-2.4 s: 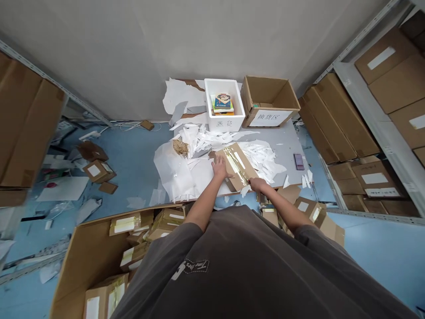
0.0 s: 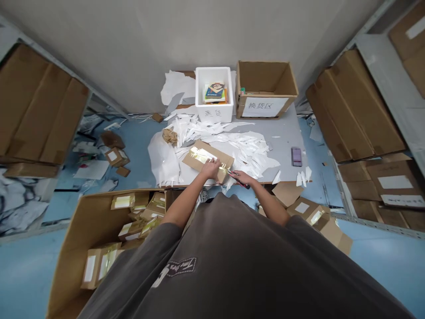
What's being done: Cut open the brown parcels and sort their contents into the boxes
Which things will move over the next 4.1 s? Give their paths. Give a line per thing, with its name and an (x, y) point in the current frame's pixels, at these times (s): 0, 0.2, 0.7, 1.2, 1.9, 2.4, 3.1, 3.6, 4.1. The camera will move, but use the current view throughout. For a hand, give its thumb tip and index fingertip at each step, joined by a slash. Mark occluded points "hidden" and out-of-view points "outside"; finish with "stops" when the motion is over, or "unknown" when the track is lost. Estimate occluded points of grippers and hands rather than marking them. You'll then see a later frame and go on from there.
red and black utility knife: (240, 181) (238, 182) (247, 183) (238, 174) (243, 164) (237, 165) (226, 147) (227, 170) (232, 153)
left hand: (219, 183)/(222, 165) (218, 182)/(221, 163) (223, 172)/(222, 157) (220, 164)/(221, 153) (218, 165)/(220, 153) (218, 158)/(214, 151) (200, 170)/(195, 160) (198, 178)/(209, 172) (221, 179)/(217, 163)
right hand: (231, 175)/(234, 178) (230, 176)/(233, 180) (239, 176)/(242, 181) (236, 174)/(236, 173) (244, 166)/(244, 164) (227, 164)/(234, 164) (217, 150)/(224, 149) (217, 170)/(224, 170) (224, 153)/(229, 154)

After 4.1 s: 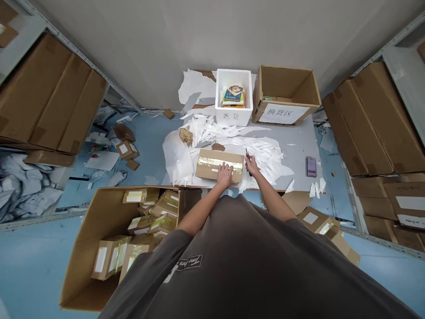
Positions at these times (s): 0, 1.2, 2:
red and black utility knife: (248, 159) (255, 181) (255, 182)
left hand: (235, 184)/(233, 167) (231, 188)/(232, 168) (233, 171)/(232, 153)
right hand: (242, 158)/(245, 159) (243, 175)/(248, 177) (253, 175)/(252, 181)

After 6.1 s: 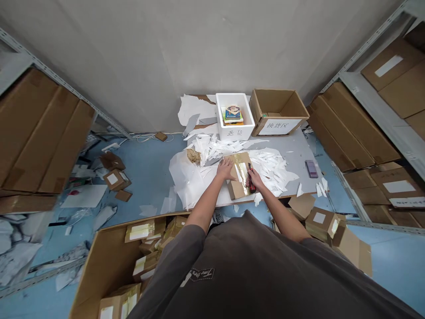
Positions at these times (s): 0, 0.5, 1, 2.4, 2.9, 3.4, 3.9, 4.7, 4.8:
red and black utility knife: (251, 181) (237, 161) hidden (263, 170) (276, 188) (283, 194) (264, 184) stops
left hand: (237, 181)/(234, 161) (241, 182)/(233, 163) (240, 182)/(233, 163) (251, 196)/(252, 180) (249, 196)/(251, 180) (250, 186)/(249, 166) (251, 178)/(247, 169) stops
right hand: (247, 168)/(246, 172) (236, 162)/(238, 162) (239, 173)/(241, 174) (257, 173)/(261, 170) (263, 188)/(269, 187) (276, 184)/(275, 192) (264, 185)/(263, 182) stops

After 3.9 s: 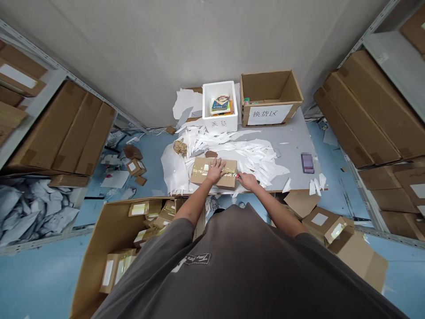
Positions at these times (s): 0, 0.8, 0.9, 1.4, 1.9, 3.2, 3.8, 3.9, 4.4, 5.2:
red and black utility knife: (238, 177) (239, 177) (237, 175) (239, 176) (259, 177) (252, 174) (266, 157) (263, 163) (237, 167) (238, 174)
left hand: (227, 171)/(225, 162) (226, 172)/(224, 164) (226, 172)/(224, 164) (226, 173)/(224, 165) (225, 172)/(223, 163) (222, 170)/(220, 164) (222, 172)/(220, 165) (222, 172)/(220, 165) (203, 175)/(198, 164) (213, 184)/(222, 179)
right hand: (237, 179)/(239, 176) (237, 177)/(238, 175) (237, 177)/(238, 174) (238, 178)/(241, 176) (253, 177)/(257, 178) (251, 176)/(255, 175) (260, 161)/(264, 160) (258, 164)/(261, 164) (228, 169)/(236, 167) (229, 179)/(236, 175)

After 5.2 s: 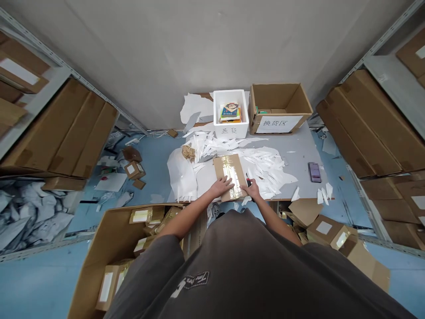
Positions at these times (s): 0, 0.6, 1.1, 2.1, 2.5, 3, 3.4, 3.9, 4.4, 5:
red and black utility knife: (249, 182) (251, 165) (255, 183) (258, 192) (254, 183) (264, 198) (256, 189) (253, 184) (270, 186) (265, 185)
left hand: (225, 191)/(233, 187) (237, 198)/(237, 179) (240, 198)/(236, 179) (238, 200)/(235, 182) (238, 199)/(235, 180) (239, 187)/(236, 175) (240, 182)/(236, 169) (240, 183)/(237, 171) (239, 183)/(237, 172) (239, 179)/(232, 168)
right hand: (240, 186)/(247, 182) (247, 167)/(250, 166) (251, 184)/(255, 186) (249, 188)/(255, 192) (251, 186)/(255, 189) (256, 192)/(261, 197) (256, 188)/(255, 192) (252, 186)/(253, 183) (269, 177)/(268, 184) (245, 188)/(248, 186)

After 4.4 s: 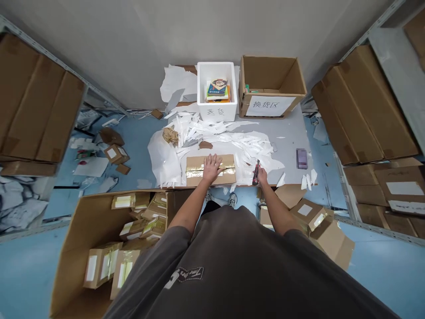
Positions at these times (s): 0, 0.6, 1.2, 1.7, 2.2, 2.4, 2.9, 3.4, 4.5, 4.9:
small brown taped parcel: (211, 170) (212, 169) (195, 159) (192, 161) (194, 160) (193, 162) (194, 162) (192, 161) (182, 161) (182, 161)
green and white product carton: hidden hidden hidden (175, 164) (175, 164) (175, 164) (175, 164) (169, 166) (166, 160) (201, 155)
left hand: (224, 170)/(222, 158) (224, 166)/(217, 154) (185, 165)/(183, 155) (176, 169)/(175, 156) (192, 182)/(191, 180) (194, 191)/(194, 181) (194, 186)/(193, 186) (189, 187)/(189, 187) (183, 163)/(192, 151) (211, 159)/(214, 144)
right hand: (256, 165)/(254, 171) (229, 176)/(234, 173) (201, 146)/(212, 139) (205, 155)/(211, 144) (215, 157)/(223, 154) (215, 155)/(217, 147) (192, 154)/(185, 141) (187, 153)/(190, 145) (192, 166)/(196, 146) (227, 150)/(226, 139)

